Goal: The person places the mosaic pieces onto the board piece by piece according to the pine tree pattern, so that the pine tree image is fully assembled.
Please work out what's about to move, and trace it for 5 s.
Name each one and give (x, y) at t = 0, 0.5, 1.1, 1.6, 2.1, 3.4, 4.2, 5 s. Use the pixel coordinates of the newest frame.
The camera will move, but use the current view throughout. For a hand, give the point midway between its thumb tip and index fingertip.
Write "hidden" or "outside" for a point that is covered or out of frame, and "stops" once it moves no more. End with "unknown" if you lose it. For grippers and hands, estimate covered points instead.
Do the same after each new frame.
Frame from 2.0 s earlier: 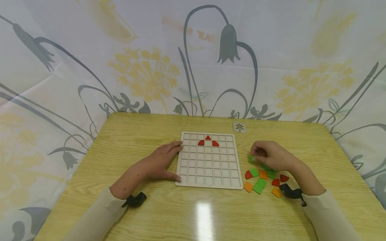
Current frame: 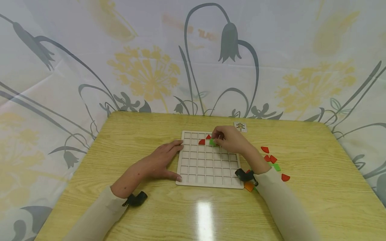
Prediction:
right hand: (214, 140) (211, 139) (210, 141) (211, 141) (213, 142) (237, 157) (245, 164) (249, 174)

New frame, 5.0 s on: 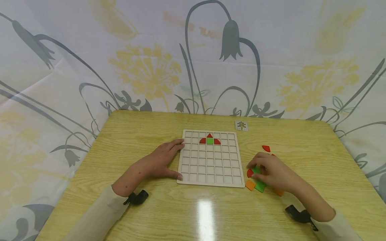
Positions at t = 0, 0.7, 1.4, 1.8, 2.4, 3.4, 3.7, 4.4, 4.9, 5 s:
red quarter-circle mosaic tile: (250, 173) (250, 174) (250, 174) (251, 170) (242, 158) (231, 149) (228, 147) (226, 146) stops
right hand: (250, 173) (251, 175) (250, 175) (249, 172) (241, 160) (231, 150) (229, 147) stops

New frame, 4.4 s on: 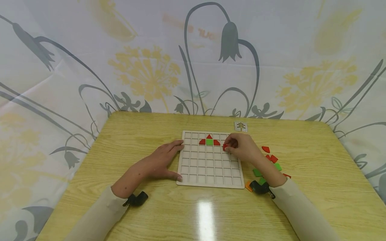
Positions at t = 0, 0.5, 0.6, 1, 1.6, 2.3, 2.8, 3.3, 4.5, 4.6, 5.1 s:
red quarter-circle mosaic tile: (265, 149) (265, 149) (265, 149) (265, 149) (265, 149) (265, 149) (265, 149) (265, 148) (260, 143) (258, 143) (242, 144)
right hand: (227, 147) (226, 149) (226, 149) (227, 149) (238, 148) (251, 145) (261, 143) (265, 148) (256, 144) (254, 145) (239, 146)

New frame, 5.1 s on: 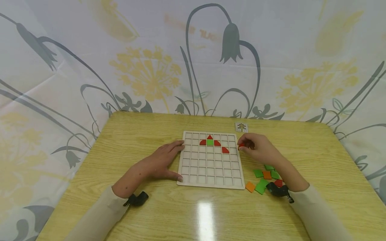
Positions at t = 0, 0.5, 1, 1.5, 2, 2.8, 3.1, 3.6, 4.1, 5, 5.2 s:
red quarter-circle mosaic tile: (242, 145) (227, 145) (212, 145) (201, 147) (195, 149) stops
right hand: (240, 147) (226, 146) (213, 146) (202, 145) (197, 146) (198, 147) (203, 147) (216, 152) (232, 158) (248, 176) (249, 179)

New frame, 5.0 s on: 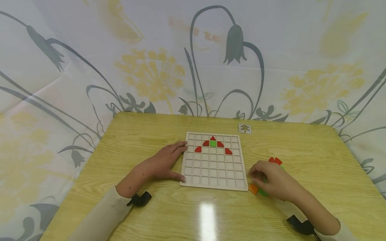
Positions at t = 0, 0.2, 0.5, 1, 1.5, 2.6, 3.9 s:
green square mosaic tile: (263, 192) (263, 192) (263, 192) (263, 190) (263, 190) (262, 187) (232, 169)
right hand: (251, 178) (252, 180) (256, 183) (259, 190) (260, 190) (260, 186) (231, 169)

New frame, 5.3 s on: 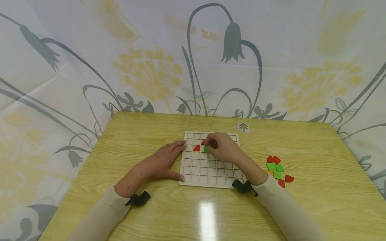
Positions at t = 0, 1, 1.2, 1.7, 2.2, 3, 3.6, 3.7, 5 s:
right hand: (208, 147) (206, 147) (206, 147) (208, 148) (218, 148) (238, 152) (250, 160) (252, 163) (256, 172)

